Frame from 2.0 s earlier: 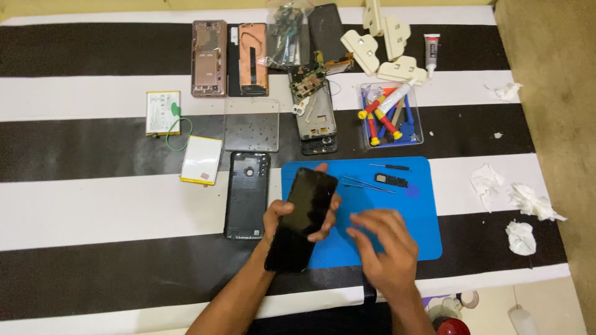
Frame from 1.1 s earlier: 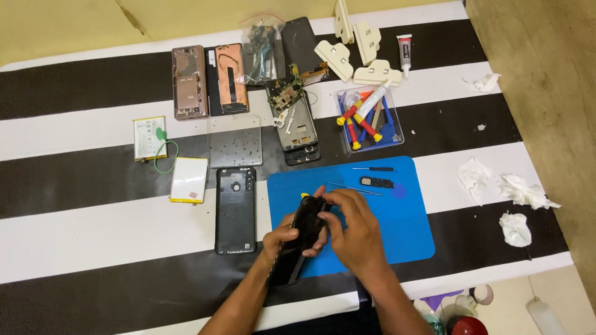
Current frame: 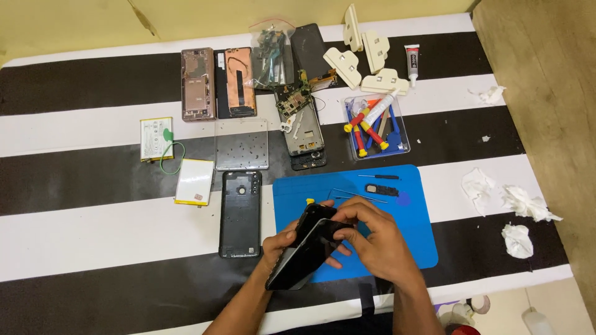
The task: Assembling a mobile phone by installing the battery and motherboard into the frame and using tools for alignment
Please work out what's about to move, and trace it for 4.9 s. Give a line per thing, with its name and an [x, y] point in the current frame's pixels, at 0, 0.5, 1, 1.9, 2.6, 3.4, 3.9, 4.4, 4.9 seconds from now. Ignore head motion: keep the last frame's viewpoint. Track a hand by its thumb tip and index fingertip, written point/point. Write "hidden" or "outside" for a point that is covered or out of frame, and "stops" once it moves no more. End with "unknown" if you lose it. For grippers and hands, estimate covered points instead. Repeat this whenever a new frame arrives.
black smartphone with open back and exposed battery: [304, 248] [306, 248] [307, 247] [304, 249] [305, 247] [292, 223] [289, 224] [296, 228] [313, 248]
left hand: [295, 235]/[334, 204] [303, 239]/[338, 206] [304, 237]/[339, 211] [312, 245]/[335, 208] [312, 236]/[331, 219] [279, 208]/[288, 169] [277, 212]/[282, 171] [288, 203]/[294, 177] [317, 225]/[326, 205]
right hand: [340, 229]/[333, 222] [337, 220]/[329, 213] [337, 217]/[334, 204] [328, 216]/[326, 217] [326, 205]/[318, 202] [304, 261]/[305, 258] [309, 259]/[297, 250] [317, 262]/[327, 278] [332, 228]/[335, 197]

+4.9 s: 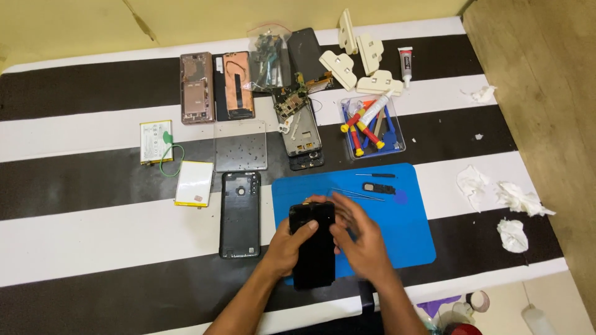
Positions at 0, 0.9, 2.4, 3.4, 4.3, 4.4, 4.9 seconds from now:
black smartphone with open back and exposed battery: [313, 246] [317, 248] [314, 245] [295, 219] [295, 221] [293, 221] [303, 233]
left hand: [317, 223]/[325, 203] [323, 228]/[335, 215] [310, 206]/[327, 199] [271, 184]/[277, 171] [279, 194]/[282, 172] [278, 192]/[281, 172] [296, 202]/[304, 185]
right hand: [331, 225]/[333, 195] [337, 222]/[322, 216] [335, 217]/[316, 206] [316, 258]/[319, 270] [316, 255]/[295, 279] [313, 256]/[298, 280] [317, 252]/[340, 268]

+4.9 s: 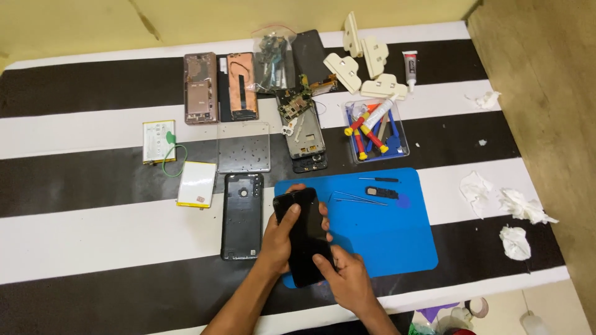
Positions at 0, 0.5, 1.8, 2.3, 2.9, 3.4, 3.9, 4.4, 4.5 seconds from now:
black smartphone with open back and exposed battery: [304, 236] [303, 236] [312, 222] [325, 234] [327, 236] [323, 231] [324, 234] [327, 238] [328, 239]
left hand: [299, 206]/[307, 188] [298, 203]/[305, 185] [310, 213]/[316, 213] [324, 227]/[325, 233] [329, 229]/[333, 222] [322, 223]/[324, 227] [322, 225]/[327, 229] [324, 229]/[315, 245] [325, 232]/[315, 246]
right hand: [318, 256]/[341, 272] [323, 253]/[336, 271] [331, 244]/[341, 263] [348, 204]/[353, 229] [352, 202]/[348, 225] [340, 209]/[330, 202] [343, 212]/[331, 204] [351, 219]/[339, 218] [353, 220]/[342, 223]

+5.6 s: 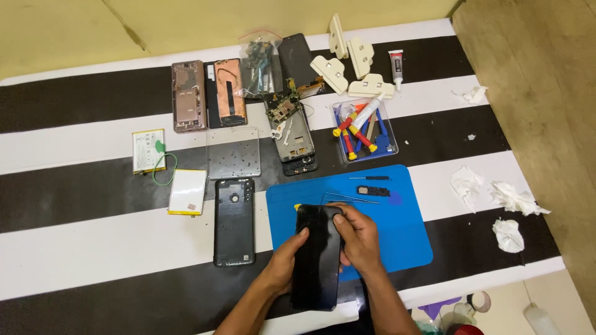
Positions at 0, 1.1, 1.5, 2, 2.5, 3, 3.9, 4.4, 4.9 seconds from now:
black smartphone with open back and exposed battery: [317, 257] [314, 258] [307, 245] [308, 233] [322, 226] [308, 233] [307, 231] [312, 233] [311, 236]
left hand: [307, 230]/[331, 240] [293, 227]/[318, 225] [289, 221]/[313, 215] [300, 215]/[284, 204] [306, 223]/[317, 210] [307, 225]/[322, 210] [307, 227]/[320, 206] [288, 227]/[313, 212] [284, 225]/[305, 217]
right hand: [336, 216]/[325, 210] [314, 237]/[316, 212] [303, 258]/[312, 218] [314, 262]/[320, 232] [340, 241]/[332, 222] [320, 252]/[318, 227] [316, 256]/[316, 227] [326, 257]/[321, 227] [326, 259]/[320, 231]

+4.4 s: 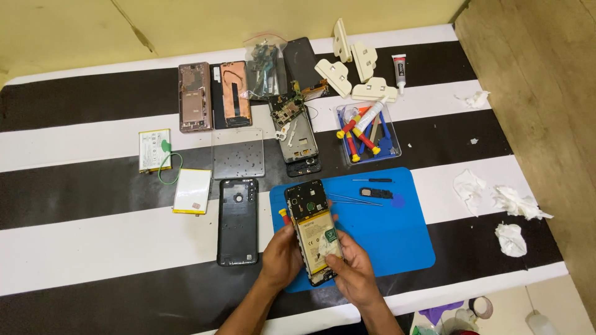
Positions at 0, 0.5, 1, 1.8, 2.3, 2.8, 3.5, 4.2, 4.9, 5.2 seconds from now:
left hand: [291, 225]/[316, 211] [287, 223]/[307, 216] [286, 224]/[305, 215] [289, 221]/[306, 219] [290, 225]/[305, 217] [294, 230]/[310, 217] [288, 227]/[306, 219] [290, 225]/[304, 214] stops

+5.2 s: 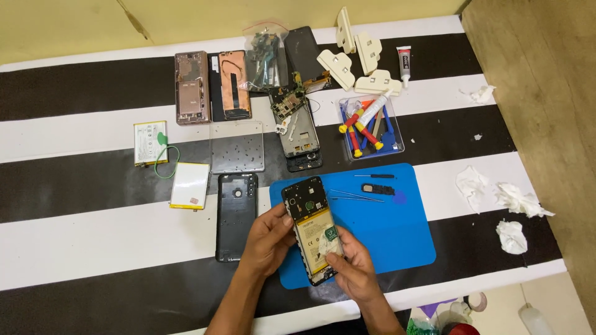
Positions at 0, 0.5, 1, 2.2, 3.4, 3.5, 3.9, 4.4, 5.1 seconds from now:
left hand: [291, 220]/[305, 206] [286, 228]/[304, 213] [293, 226]/[306, 212] [296, 217]/[309, 205] [296, 215]/[308, 201] [295, 216]/[309, 201] [300, 222]/[316, 213] [314, 224]/[316, 211] [310, 225]/[315, 209]

